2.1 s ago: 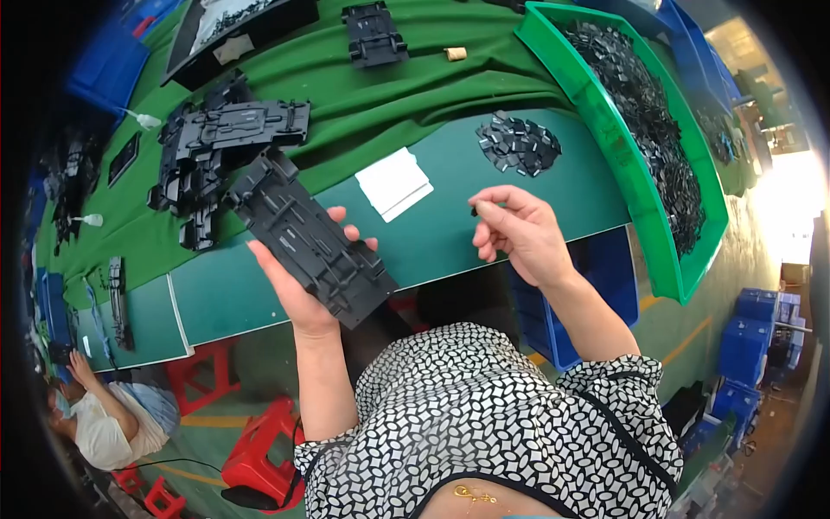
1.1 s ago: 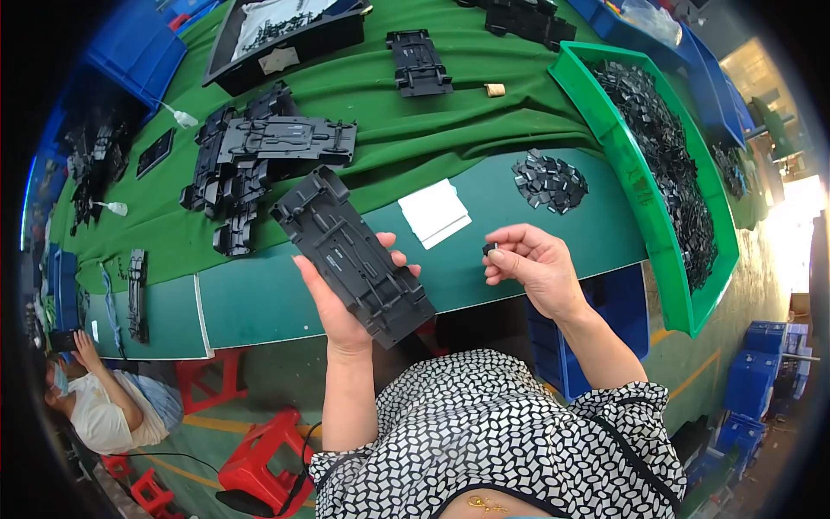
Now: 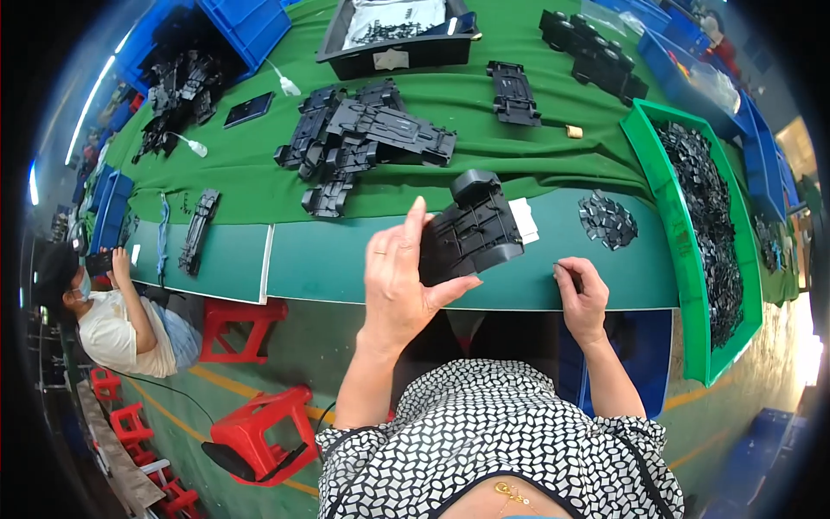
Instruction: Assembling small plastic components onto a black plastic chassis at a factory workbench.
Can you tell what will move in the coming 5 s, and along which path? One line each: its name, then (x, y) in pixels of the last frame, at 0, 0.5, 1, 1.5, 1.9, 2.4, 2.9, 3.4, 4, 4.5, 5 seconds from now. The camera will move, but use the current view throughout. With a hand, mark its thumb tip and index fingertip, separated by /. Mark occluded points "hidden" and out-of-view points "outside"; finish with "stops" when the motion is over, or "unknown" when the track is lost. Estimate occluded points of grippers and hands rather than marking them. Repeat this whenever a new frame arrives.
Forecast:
black plastic toy car chassis: (460, 236) (442, 242) (335, 258) (400, 234) (424, 223) (427, 238) (412, 239) (407, 242) (421, 234) (427, 237) (433, 231)
left hand: (474, 280)/(419, 203) (464, 276)/(411, 203) (288, 261)/(359, 229) (353, 218)/(417, 202) (381, 207)/(438, 193) (386, 221)/(442, 205) (365, 221)/(434, 208) (363, 222)/(428, 209) (381, 215)/(438, 204) (385, 216)/(444, 206) (391, 216)/(449, 206)
right hand: (558, 271)/(562, 265) (557, 270)/(560, 263) (568, 267)/(569, 261) (574, 260)/(573, 253) (577, 260)/(577, 252) (582, 265)/(582, 257) (570, 264)/(570, 257) (569, 266)/(569, 256) (579, 259)/(579, 251) (581, 258)/(581, 249) (584, 256)/(585, 239)

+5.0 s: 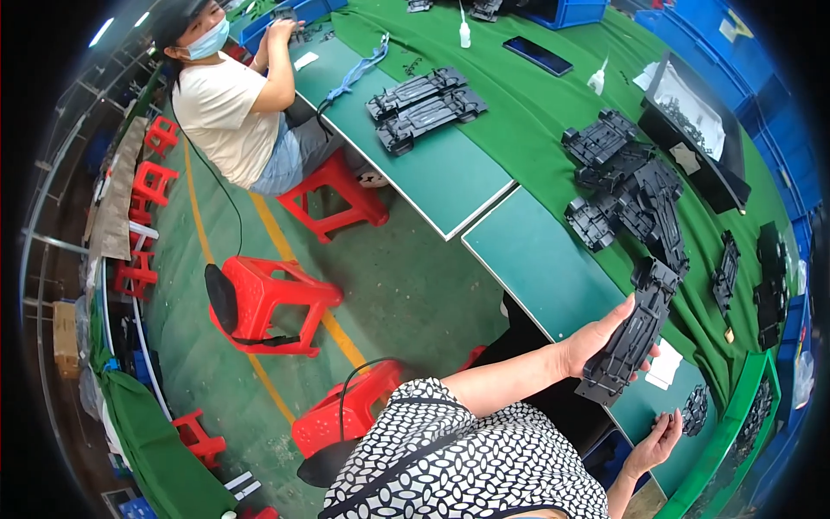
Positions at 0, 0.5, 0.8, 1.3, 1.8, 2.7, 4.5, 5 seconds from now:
small black plastic tab: hidden hidden hidden hidden hidden (656, 424) (670, 392) (670, 380)
left hand: (624, 293)/(656, 325) (626, 297)/(657, 327) (627, 294)/(658, 326) (624, 295)/(657, 326) (610, 282)/(646, 319) (616, 286)/(647, 328) (623, 293)/(657, 335) (617, 293)/(651, 339)
right hand: (665, 420)/(675, 410) (666, 420)/(674, 411) (669, 417)/(679, 408) (666, 420)/(671, 414) (656, 414)/(665, 409) (653, 428)/(658, 422) (671, 400)/(676, 397) (672, 388)/(671, 384)

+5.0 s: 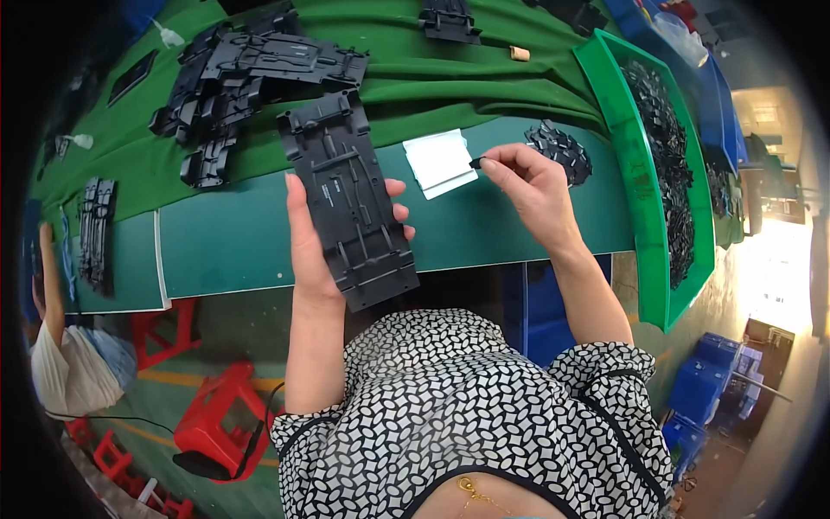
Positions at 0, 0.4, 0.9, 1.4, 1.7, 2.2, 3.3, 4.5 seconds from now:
small black plastic tab: (476, 163) (456, 153) (448, 158) (448, 150) (446, 148) (445, 152) (425, 268) (418, 270)
right hand: (487, 169)/(485, 166) (468, 157)/(470, 151) (460, 159)/(462, 154) (463, 154)/(464, 146) (460, 155)/(461, 143) (458, 159)/(461, 148) (454, 279)/(441, 269) (444, 284)/(436, 277)

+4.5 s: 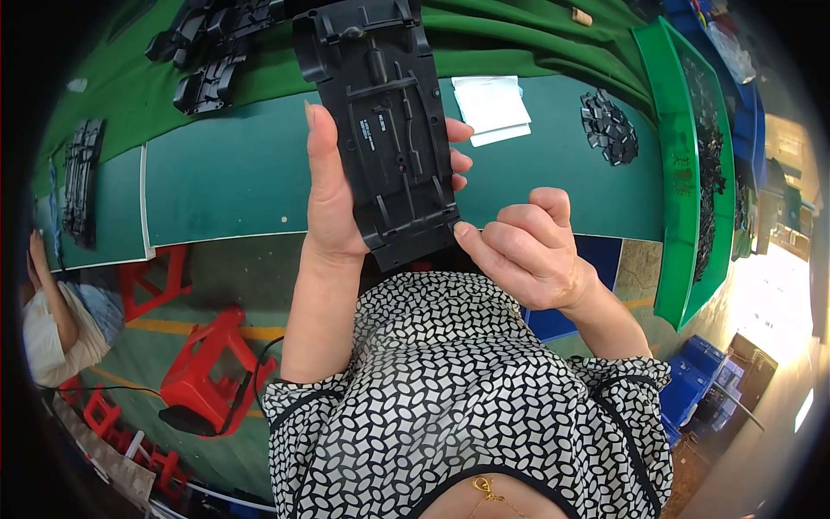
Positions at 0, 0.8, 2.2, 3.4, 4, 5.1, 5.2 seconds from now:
black plastic toy car chassis: (385, 132) (371, 135) (359, 149) (350, 143) (357, 137) stops
left hand: (290, 113)/(442, 100) (260, 139)/(424, 107) (234, 214)/(439, 174) (250, 153)/(361, 89) (266, 134)/(363, 84) (264, 136)/(372, 89) (264, 136)/(372, 89)

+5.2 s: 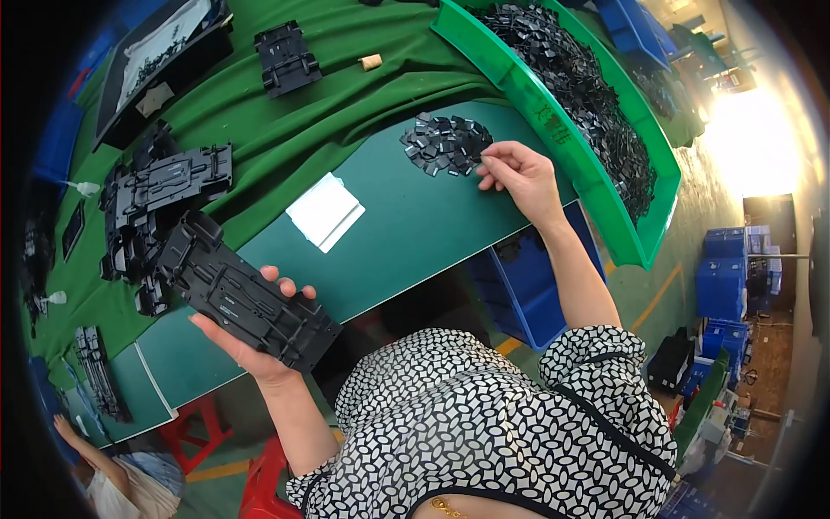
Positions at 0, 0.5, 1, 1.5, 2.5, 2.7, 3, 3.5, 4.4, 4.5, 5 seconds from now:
small black plastic tab: (482, 156) (435, 179) (341, 203) (328, 203) (329, 198) (328, 197) (329, 200) (330, 185) (317, 351) stops
left hand: (194, 323)/(237, 259) (195, 324)/(242, 261) (197, 320)/(243, 258) (197, 323)/(250, 259) (198, 323)/(250, 258) (197, 322)/(250, 258) (196, 324)/(251, 258) (197, 319)/(245, 251) (198, 306)/(262, 236) (197, 308)/(263, 234) (199, 304)/(259, 242)
right hand: (486, 161)/(481, 156) (447, 182)/(442, 174) (354, 198)/(352, 192) (347, 197)/(336, 192) (340, 194)/(339, 188) (341, 195)/(339, 189) (341, 197)/(341, 192) (341, 186)/(340, 179) (343, 342)/(317, 358) stops

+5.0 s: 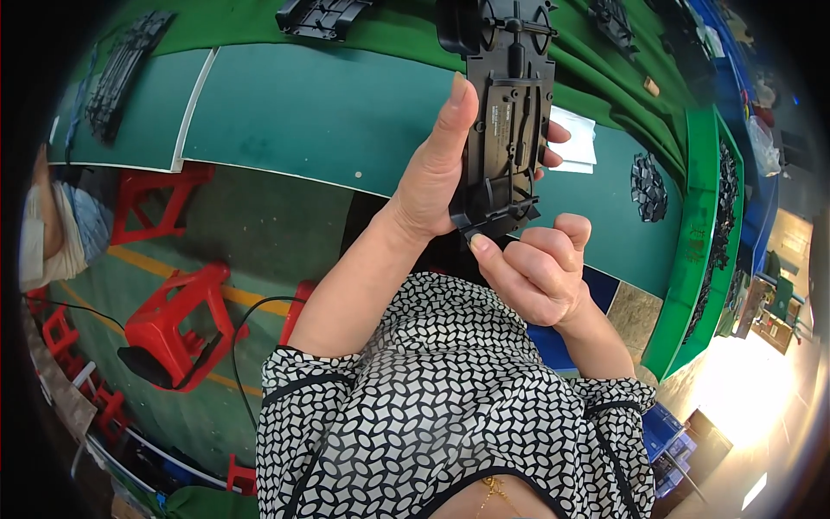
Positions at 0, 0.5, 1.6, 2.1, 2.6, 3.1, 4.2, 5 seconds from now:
black plastic toy car chassis: (506, 122) (510, 123) hidden (504, 118) (509, 126) (515, 134) (511, 128) (485, 121)
small black plastic tab: (468, 235) (464, 234) (459, 223) (457, 222) (461, 230) (464, 238) (460, 232) (480, 245)
right hand: (493, 251)/(481, 248) (489, 247)/(478, 244) (478, 255)/(477, 229) (480, 255)/(480, 234) (529, 242)/(542, 223) (479, 244)/(458, 265) (472, 243)/(453, 253) (522, 221)/(502, 239)

